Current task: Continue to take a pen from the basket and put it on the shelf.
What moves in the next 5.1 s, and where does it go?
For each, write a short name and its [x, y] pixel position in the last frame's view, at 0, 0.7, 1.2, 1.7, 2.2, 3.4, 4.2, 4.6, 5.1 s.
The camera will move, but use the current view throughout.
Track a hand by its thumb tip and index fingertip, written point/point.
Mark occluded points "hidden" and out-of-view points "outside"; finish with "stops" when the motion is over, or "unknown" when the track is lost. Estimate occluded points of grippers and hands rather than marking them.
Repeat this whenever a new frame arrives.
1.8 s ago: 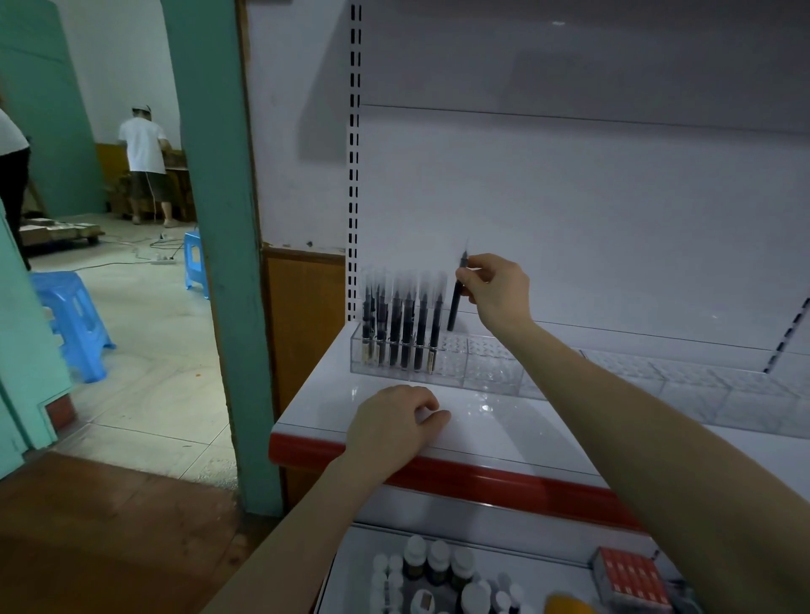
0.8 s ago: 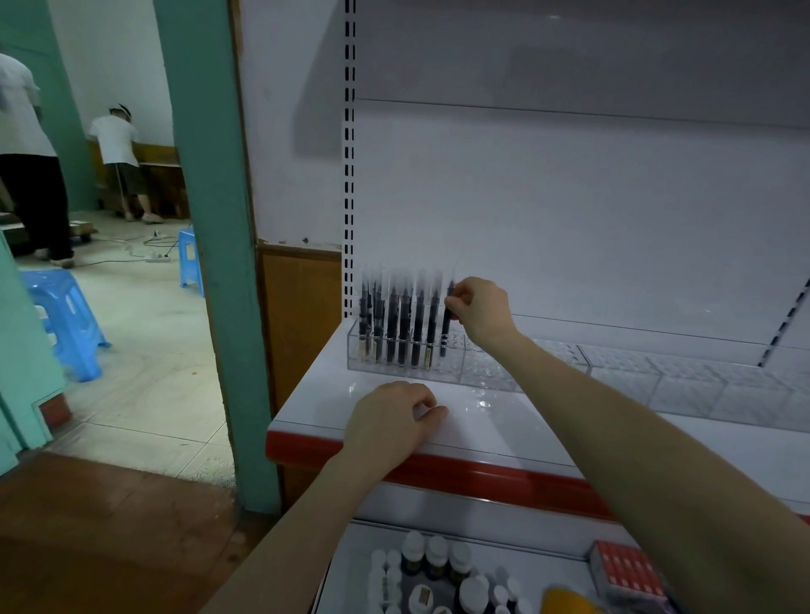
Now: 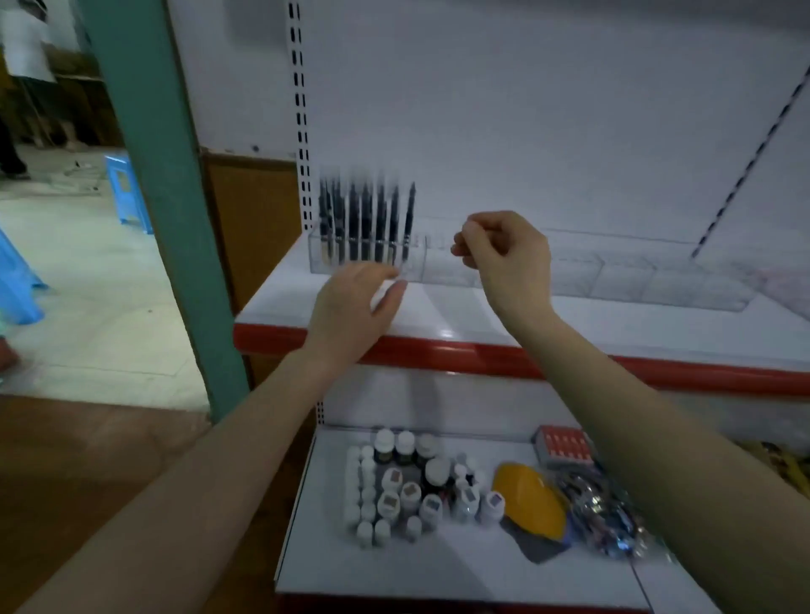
bunch of black pens: hidden hidden hidden outside [451, 552] [337, 167] [341, 174] [367, 181] [380, 198]
black pen with clear cap: hidden hidden hidden outside [496, 567] [435, 147] [406, 210] [411, 185] [411, 185]
black pen with clear cap: hidden hidden hidden hidden hidden hidden [357, 137] [394, 143] [441, 172]
left hand: [404, 277]/[394, 269] outside outside outside [466, 577]/[465, 573] [367, 177]/[374, 167] [367, 178]/[375, 173] [390, 193]/[400, 186] [415, 211]/[423, 199]
right hand: [471, 227]/[465, 226] outside outside outside [482, 603]/[480, 601] [447, 124]/[444, 127] [407, 194]/[409, 200] [415, 129]/[412, 136] [458, 140]/[452, 141]

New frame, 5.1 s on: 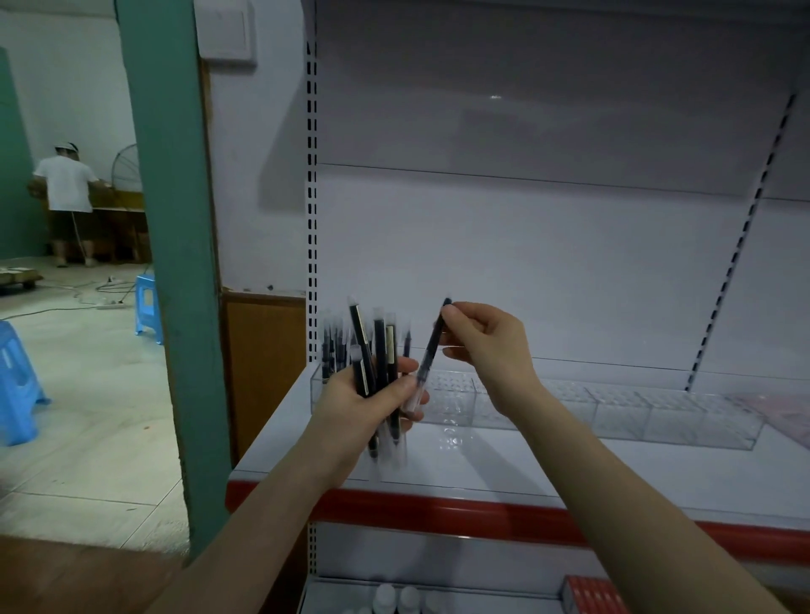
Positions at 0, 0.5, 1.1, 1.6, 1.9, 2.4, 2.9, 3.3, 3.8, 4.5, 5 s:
bunch of black pens: [377, 367] [348, 367] [332, 360] [335, 364] [338, 363] [316, 362] [339, 354] [346, 359] [347, 358] [337, 351] [347, 349]
black pen with clear cap: [430, 352] [435, 331] [408, 352] [403, 364] stops
black pen with clear cap: hidden hidden [354, 370] [358, 374] [364, 388] [383, 366] [442, 315] [437, 332] [416, 348] stops
black pen with clear cap: hidden hidden hidden hidden hidden hidden hidden [361, 355] [364, 354] [375, 348] [434, 338]
left hand: [409, 379]/[416, 367] [373, 357]/[382, 352] [357, 360]/[359, 343] [361, 362]/[349, 319] [366, 361]/[351, 318] [346, 352]/[327, 341] [364, 353]/[358, 344] [363, 352]/[367, 338] [365, 349]/[369, 331] [373, 344]/[366, 328] [380, 341]/[382, 339]
right hand: [447, 310]/[442, 308] [433, 323]/[432, 316] [412, 324]/[411, 318] [406, 343]/[410, 344] [404, 344]/[415, 340] [406, 378]/[407, 373] [470, 296]/[466, 302] [445, 298]/[454, 290] [413, 317]/[419, 309] [400, 357]/[401, 357] [452, 340]/[453, 340]

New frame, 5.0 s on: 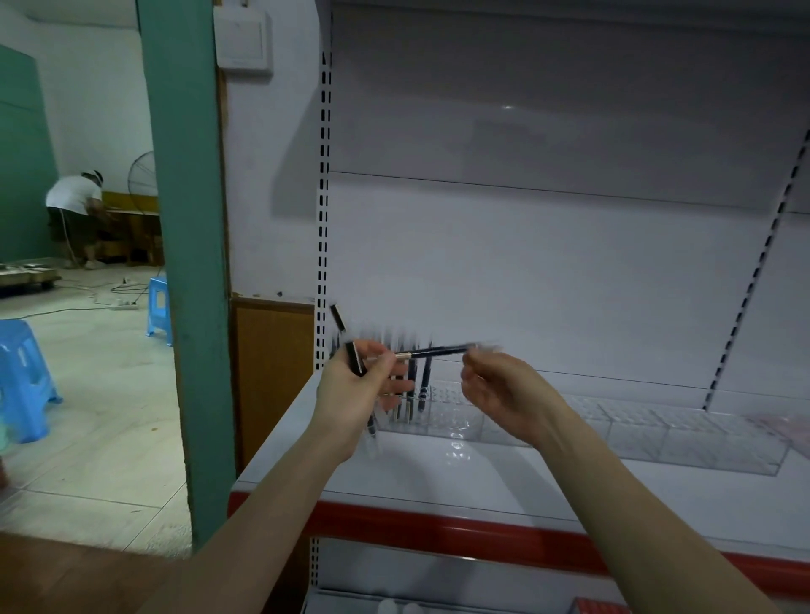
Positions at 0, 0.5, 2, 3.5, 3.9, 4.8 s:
bunch of black pens: [354, 360] [353, 368] [345, 373] hidden hidden hidden
black pen with clear cap: [443, 351] [450, 341] [426, 359] hidden hidden hidden
black pen with clear cap: hidden [357, 354] [366, 347] [432, 348] [428, 363] [428, 380]
black pen with clear cap: hidden [351, 397] [351, 389] [362, 380] [361, 379] [382, 356]
left hand: [388, 352]/[390, 350] [374, 358]/[380, 358] [376, 350]/[380, 342] [365, 332]/[365, 318] [359, 338]/[356, 320] [351, 351]/[339, 350]
right hand: [461, 353]/[463, 353] [465, 323]/[462, 322] [392, 387]/[390, 384] [433, 308]/[437, 305] [426, 330]/[433, 326] [463, 338]/[457, 357]

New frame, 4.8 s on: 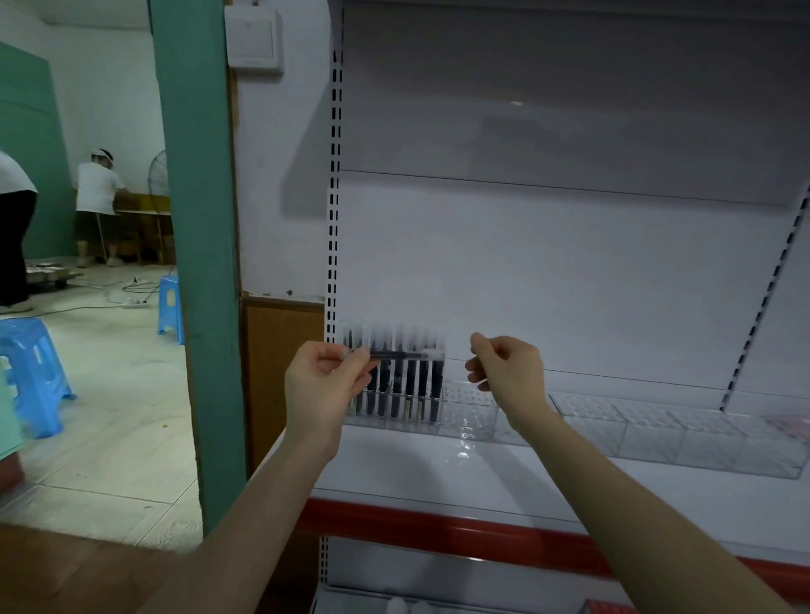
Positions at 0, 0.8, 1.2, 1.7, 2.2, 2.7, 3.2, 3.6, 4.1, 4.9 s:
black pen with clear cap: [395, 356] [494, 349] [459, 345] [453, 359] [450, 377] stops
left hand: [363, 350]/[351, 350] [436, 466]/[415, 470] [434, 467]/[417, 466] [435, 466]/[419, 460] [433, 465]/[417, 462] [453, 521]/[445, 513] outside outside outside outside
right hand: [476, 338]/[469, 357] [497, 331]/[501, 322] [460, 326]/[461, 319] [451, 343]/[452, 336] [456, 366]/[463, 351] [518, 432]/[511, 429] outside outside outside outside

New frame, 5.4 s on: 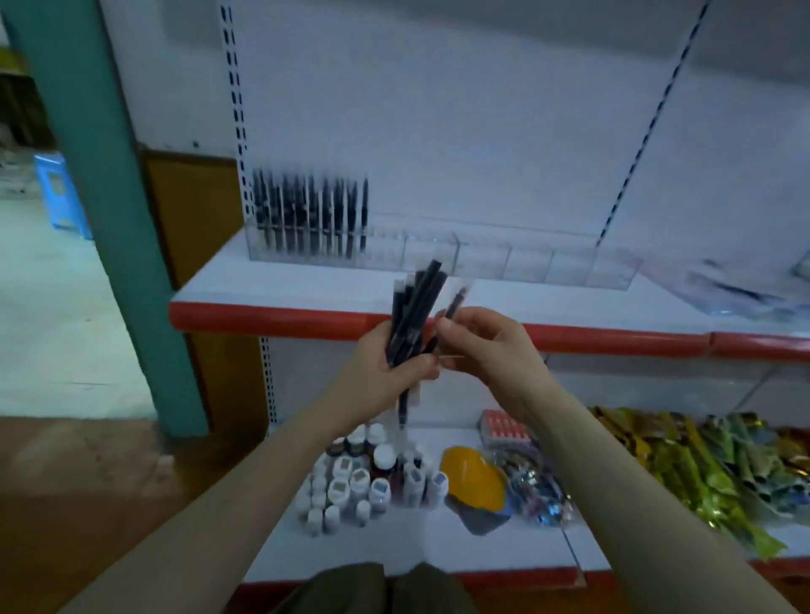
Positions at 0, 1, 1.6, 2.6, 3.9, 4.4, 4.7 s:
bunch of black pens: [411, 319] [312, 192] [308, 187] [319, 183] [296, 168] stops
black pen with clear cap: [447, 319] [389, 183] [367, 198] [359, 215] hidden hidden hidden
black pen with clear cap: hidden hidden hidden [349, 174] [370, 174] [361, 207] [361, 207]
black pen with clear cap: hidden hidden hidden hidden [310, 172] [307, 174] [327, 187]
left hand: [444, 359]/[432, 338] [336, 218]/[335, 224] [330, 211]/[332, 213] [349, 209]/[343, 211] [319, 189]/[318, 184] [319, 192]/[316, 188] [324, 197]/[319, 193]
right hand: [437, 323]/[435, 325] [392, 173]/[398, 169] [369, 188]/[372, 184] [360, 165]/[361, 176] [380, 170]/[381, 164] [368, 199]/[372, 198] [372, 186]/[382, 183]

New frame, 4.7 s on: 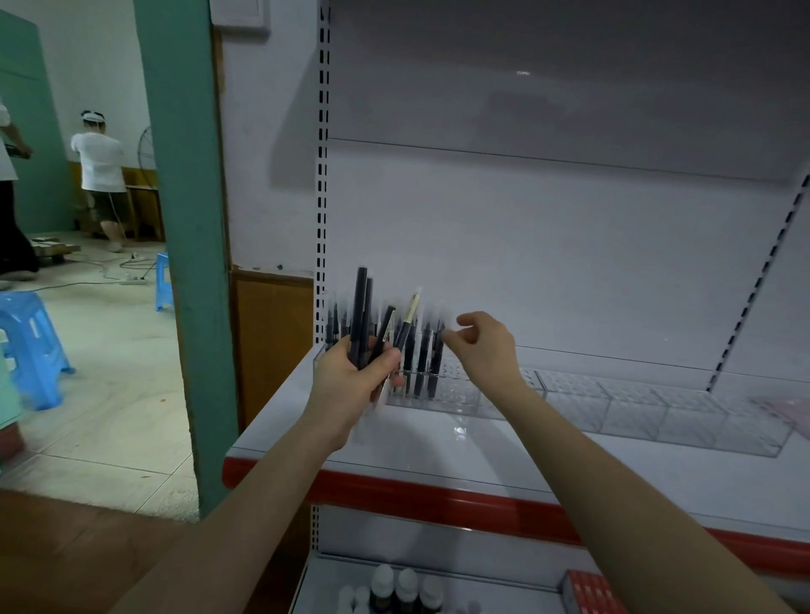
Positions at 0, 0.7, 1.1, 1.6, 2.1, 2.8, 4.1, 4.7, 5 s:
bunch of black pens: [368, 325] [392, 315] [393, 307] [380, 311] [379, 318] [378, 322] [374, 312] [387, 316] [381, 319]
black pen with clear cap: [401, 339] [441, 339] [450, 330] [458, 314] [457, 318] [449, 348] stops
black pen with clear cap: hidden [405, 335] [406, 330] [399, 333] [398, 345] [399, 351] [455, 328] [466, 321] [457, 320]
left hand: [396, 349]/[392, 346] [422, 344]/[421, 341] [419, 323]/[422, 331] [402, 324]/[411, 328] [401, 332]/[409, 327] [403, 336]/[409, 329] [405, 324]/[408, 328] [404, 337]/[409, 337] [402, 339]/[407, 325]
right hand: [447, 326]/[456, 319] [476, 313]/[482, 299] [455, 332]/[457, 333] [461, 304]/[461, 294] [459, 306]/[461, 297] [448, 334]/[452, 327] [486, 317]/[488, 320] [472, 287]/[479, 274] [458, 287]/[462, 272]

